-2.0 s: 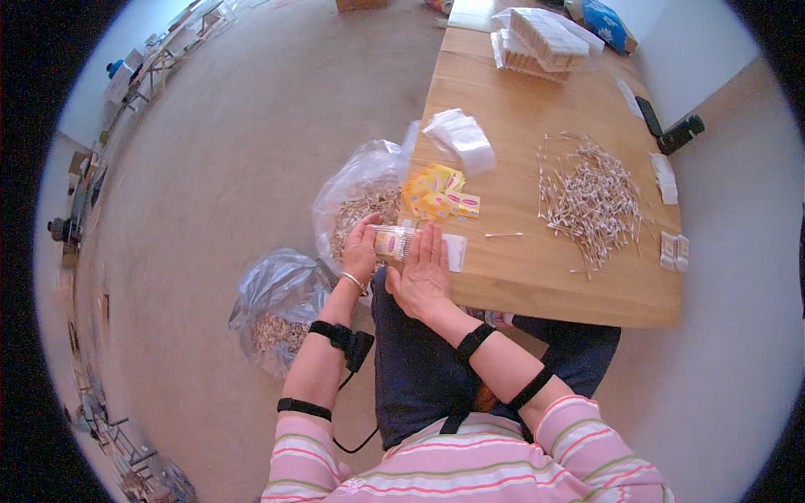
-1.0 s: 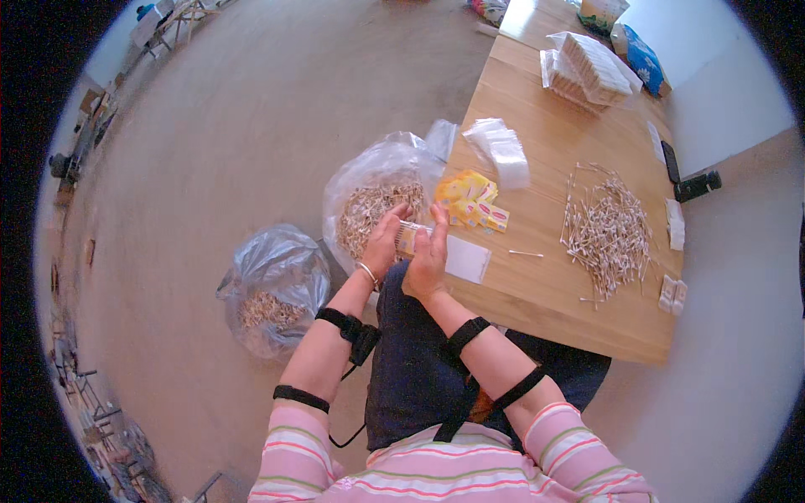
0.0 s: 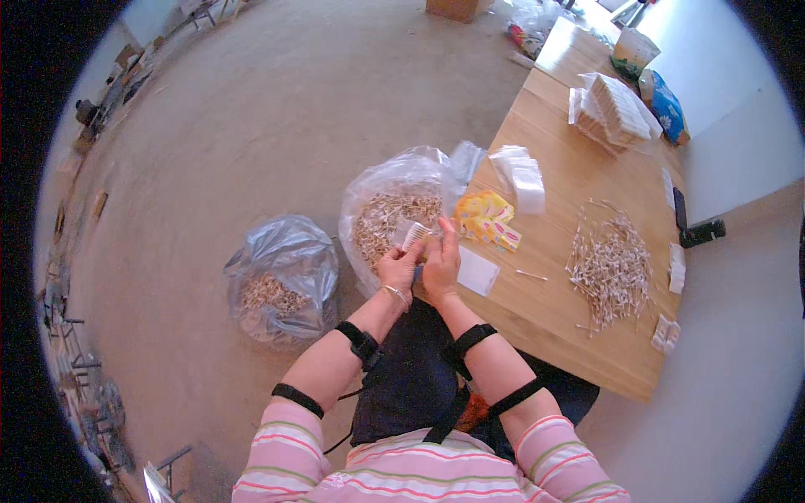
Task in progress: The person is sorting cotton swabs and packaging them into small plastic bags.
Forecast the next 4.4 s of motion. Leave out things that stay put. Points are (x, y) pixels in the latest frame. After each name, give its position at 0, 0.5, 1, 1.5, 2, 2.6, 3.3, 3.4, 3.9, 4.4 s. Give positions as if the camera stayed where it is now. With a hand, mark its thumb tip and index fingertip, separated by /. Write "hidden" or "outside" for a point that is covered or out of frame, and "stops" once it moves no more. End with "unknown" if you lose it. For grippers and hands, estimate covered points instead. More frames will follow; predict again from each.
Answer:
small clear plastic bag of cotton swabs: (416, 239) (413, 238) (414, 239) (415, 240) (421, 235) (420, 237) (420, 233) (418, 231) (414, 236) (507, 285)
left hand: (421, 242)/(415, 244) (423, 236)/(421, 236) (425, 241)/(423, 245) (423, 242)/(421, 247) (426, 226)/(427, 230) (427, 239)/(426, 231) (427, 225)/(418, 243) (423, 221)/(413, 238) (406, 208)/(400, 219) (511, 268)/(511, 270)
right hand: (435, 240)/(439, 220) (432, 237)/(433, 220) (430, 236)/(435, 222) (431, 236)/(437, 219) (430, 236)/(439, 219) (433, 240)/(441, 218) (425, 236)/(444, 216) (420, 237)/(440, 214) (444, 227)/(460, 212) (527, 277)/(531, 270)

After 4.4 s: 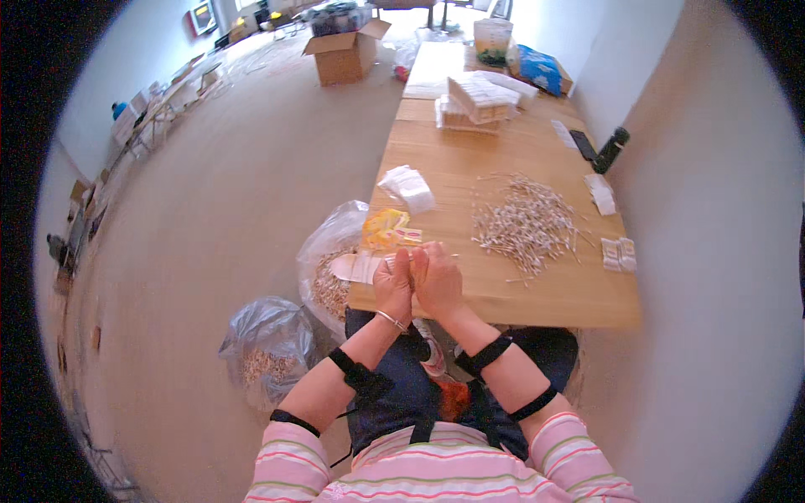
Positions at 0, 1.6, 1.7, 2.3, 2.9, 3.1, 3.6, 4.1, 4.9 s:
small clear plastic bag of cotton swabs: (409, 265) (455, 288) (455, 288) (453, 296) (457, 291) (453, 286) (447, 296) stops
left hand: (404, 250)/(410, 254) (467, 310)/(472, 303) (467, 310)/(472, 303) (458, 319)/(464, 310) (467, 316)/(472, 306) (467, 295)/(469, 286) (449, 292)/(449, 293) (452, 297)/(452, 293) (452, 298)/(450, 287)
right hand: (416, 251)/(425, 247) (470, 296)/(472, 293) (470, 296)/(473, 292) (473, 300)/(482, 281) (470, 290)/(471, 284) (465, 289)/(466, 287) (455, 292)/(457, 294) (458, 296)/(459, 299) (457, 298)/(455, 290)

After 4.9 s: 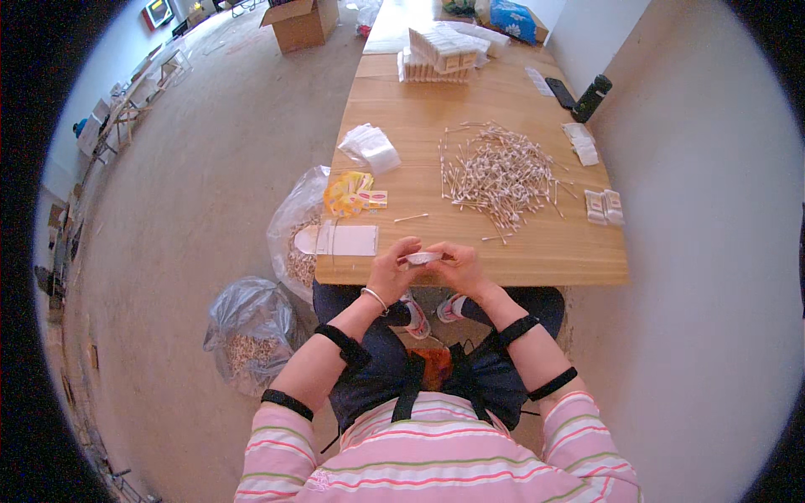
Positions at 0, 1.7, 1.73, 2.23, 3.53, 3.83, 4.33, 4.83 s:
left hand: (424, 262)/(420, 250) (417, 259)/(416, 250) (417, 258)/(416, 249) (411, 255)/(414, 249) (414, 248)/(415, 248) stops
right hand: (429, 262)/(427, 253) (434, 257)/(432, 248) (434, 257)/(432, 248) (439, 258)/(431, 245) (423, 245)/(426, 247) stops

